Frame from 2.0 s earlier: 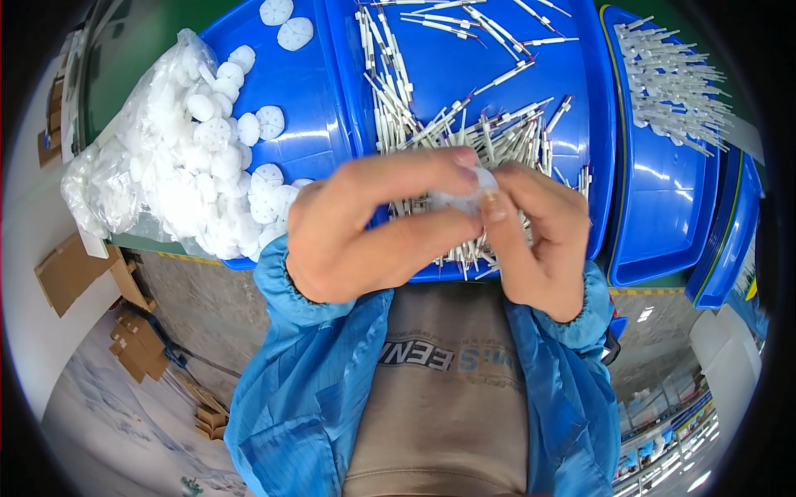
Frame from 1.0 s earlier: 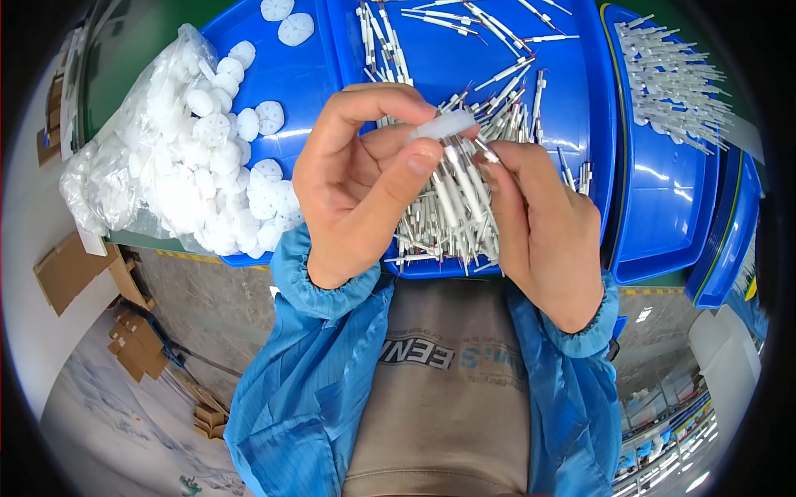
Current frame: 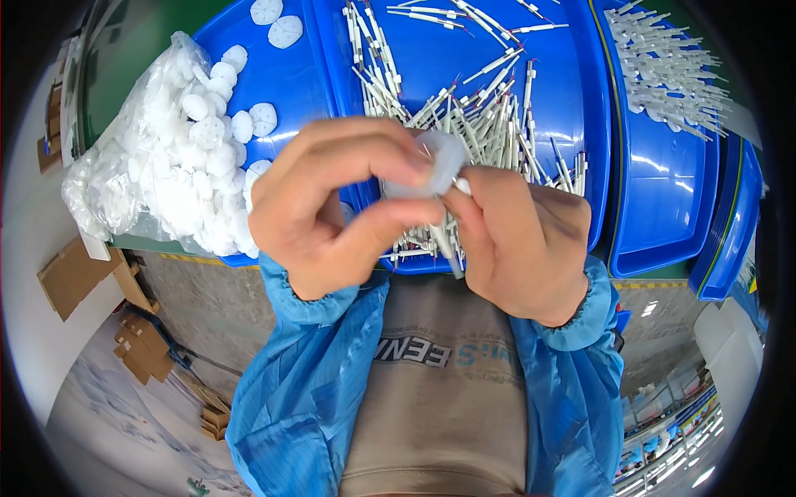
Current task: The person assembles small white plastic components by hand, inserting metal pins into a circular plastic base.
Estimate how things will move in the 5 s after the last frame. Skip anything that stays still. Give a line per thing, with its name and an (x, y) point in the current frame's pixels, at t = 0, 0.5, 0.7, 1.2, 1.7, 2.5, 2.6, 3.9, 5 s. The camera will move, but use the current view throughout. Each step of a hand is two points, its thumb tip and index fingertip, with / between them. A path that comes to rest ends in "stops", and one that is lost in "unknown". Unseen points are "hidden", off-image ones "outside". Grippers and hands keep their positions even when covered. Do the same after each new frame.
white round plastic base: (430, 165) (464, 198) (444, 219) (722, 187) hidden hidden hidden hidden hidden
white round plastic base: (285, 31) (285, 31) (285, 31) (285, 31) (285, 31) (345, 105) (375, 122) (460, 133) (462, 150)
white pin with metal tip: hidden hidden hidden hidden hidden (523, 278) (500, 273) (503, 189) (511, 200)
left hand: (439, 210)/(410, 153) (451, 240)/(447, 223) (453, 262)/(428, 232) (430, 222)/(426, 192) (255, 62)/(230, 14) (337, 123)/(314, 92) (362, 135)/(342, 98) (457, 170)/(436, 124) (456, 178)/(442, 130)
right hand: (451, 191)/(454, 176) (466, 221)/(477, 210) (492, 199)/(498, 185) unknown

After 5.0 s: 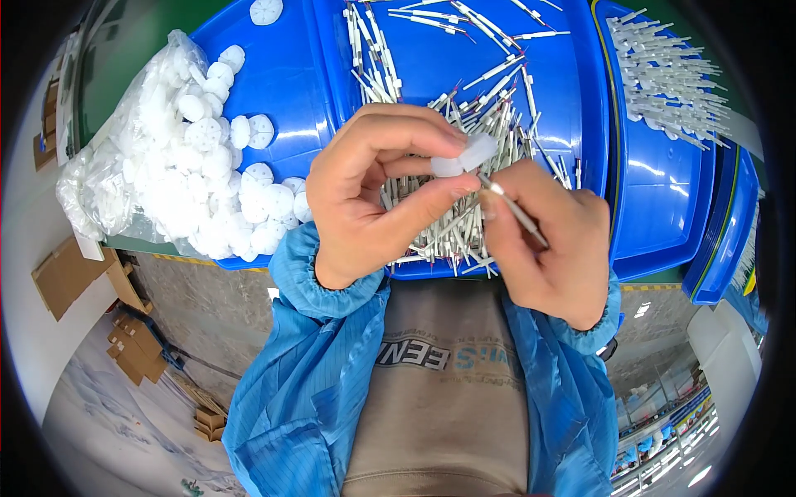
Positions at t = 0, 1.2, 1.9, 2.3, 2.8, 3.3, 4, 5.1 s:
white round plastic base: (464, 157) (443, 111) stops
white pin with metal tip: (512, 207) (490, 136) (495, 128) hidden hidden hidden hidden hidden
right hand: (490, 213)/(494, 198) (478, 143)/(484, 143) (482, 139)/(481, 135) (480, 148)/(505, 126) (434, 243)/(418, 212) (456, 232)/(445, 199) (468, 208)/(468, 184) (501, 209)/(506, 195)

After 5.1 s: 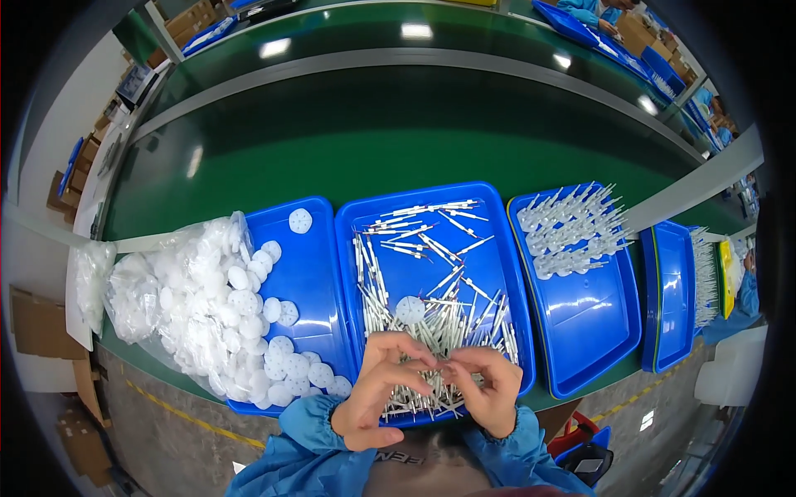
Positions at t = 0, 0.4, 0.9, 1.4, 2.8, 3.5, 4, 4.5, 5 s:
left hand: (403, 433)/(429, 387) (396, 442)/(425, 397) (299, 388)/(377, 420) unknown
right hand: (452, 368)/(453, 358) (452, 367)/(444, 358) (442, 369)/(446, 362) (451, 356)/(457, 349) (441, 354)/(435, 350) (441, 356)/(435, 352) (468, 348)/(462, 341) (439, 376)/(444, 362) (432, 367)/(425, 349)

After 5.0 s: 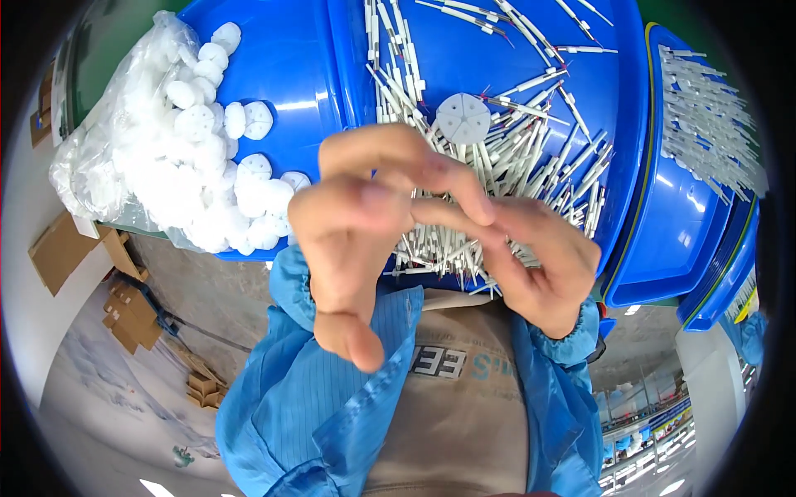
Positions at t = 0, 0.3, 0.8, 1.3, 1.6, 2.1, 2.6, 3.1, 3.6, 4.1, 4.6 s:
white round plastic base: (463, 119) (463, 119) (463, 119) (463, 119) (463, 119) (468, 142) (486, 158) (504, 173) (509, 158) (513, 165) (459, 140)
white pin with metal tip: hidden hidden hidden hidden hidden (567, 140) (538, 209) (550, 197) (536, 195) (543, 224) (511, 173)
left hand: (344, 376)/(338, 181) (302, 349)/(312, 160) (302, 352)/(382, 191) (405, 394)/(477, 240) (464, 148)/(456, 94) (474, 165)/(473, 122) (466, 176)/(449, 124) (481, 188)/(482, 132) (485, 195)/(480, 137) (491, 202)/(493, 153) (445, 179)/(427, 128)
right hand: (487, 229)/(486, 204) (478, 246)/(482, 221) (486, 242)/(481, 224) (473, 237)/(474, 212) (551, 178)/(558, 164) (537, 164)/(555, 128) (504, 221)/(512, 183) (505, 193)/(523, 163) (508, 202)/(523, 195) (515, 212)/(529, 219) (553, 193)/(578, 180)

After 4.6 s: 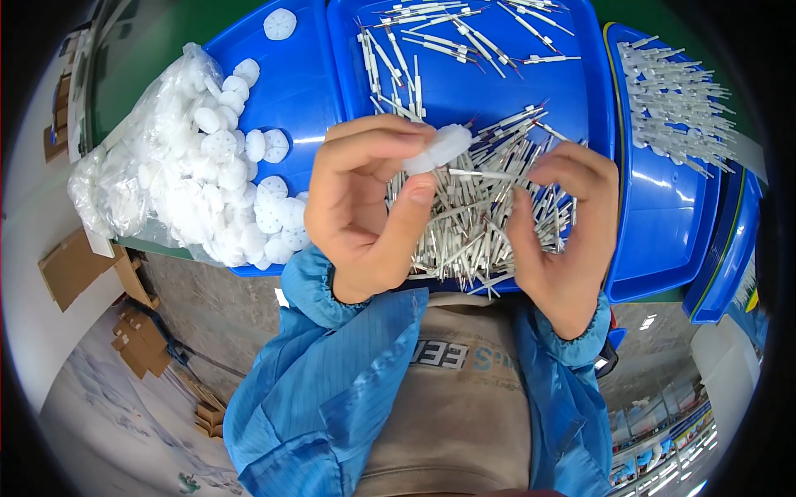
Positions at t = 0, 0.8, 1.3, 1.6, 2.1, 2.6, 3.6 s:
white round plastic base: (438, 149) (425, 153) (421, 161) (419, 165) (433, 150) (467, 164) (481, 189)
white pin with metal tip: (488, 175) (448, 211) (445, 213) hidden hidden hidden hidden
white pin with metal tip: hidden hidden hidden hidden (531, 189) (507, 206) (522, 225)
left hand: (431, 183)/(411, 141) (399, 180)/(377, 128) (395, 189)/(380, 134) (393, 192)/(379, 136) (413, 179)/(403, 129) (457, 193)/(443, 145) (470, 221)/(462, 178)
right hand: (528, 190)/(543, 171) (495, 234)/(494, 220) (470, 222)/(483, 213) (457, 210)/(470, 193) (498, 204)/(518, 175) (487, 211)/(495, 202) (493, 231)/(502, 218)

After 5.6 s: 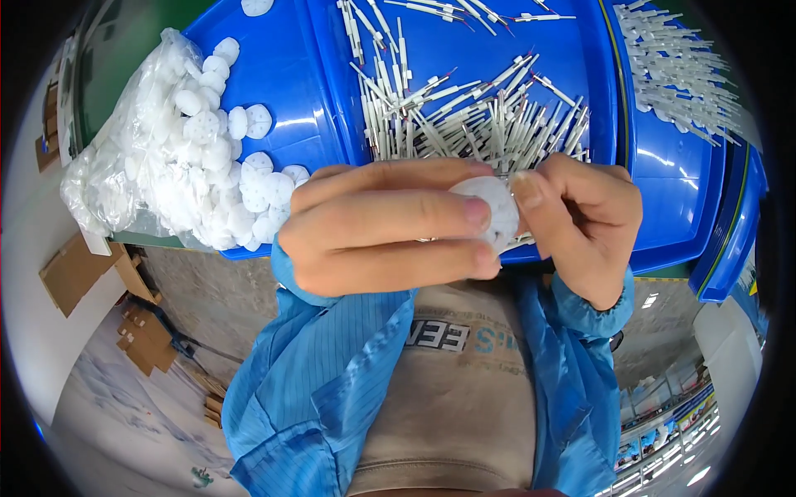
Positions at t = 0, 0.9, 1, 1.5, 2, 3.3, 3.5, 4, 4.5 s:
white round plastic base: (485, 214) (424, 135) (423, 133) (437, 134) (444, 137) (425, 127) (433, 132) (451, 168) (476, 189)
white pin with metal tip: hidden (436, 207) (434, 208) (449, 202) (458, 188) (434, 205) (450, 209) (450, 246) hidden
white pin with metal tip: hidden (491, 187) (478, 186) (491, 194) (492, 178) (478, 165) (488, 185) (487, 202) hidden
left hand: (468, 233)/(470, 231) (408, 159)/(399, 109) (400, 160)/(391, 110) (403, 163)/(397, 116) (423, 167)/(418, 124) (399, 151)/(388, 109) (416, 154)/(397, 117) (443, 250)/(414, 165) (471, 242)/(464, 164)
right hand: (506, 193)/(518, 200) (464, 218)/(481, 153) (444, 210)/(461, 155) (459, 189)/(475, 182) (463, 198)/(482, 176) (470, 175)/(469, 169) (469, 182)/(471, 179) (446, 217)/(462, 188) (469, 226)/(478, 191)

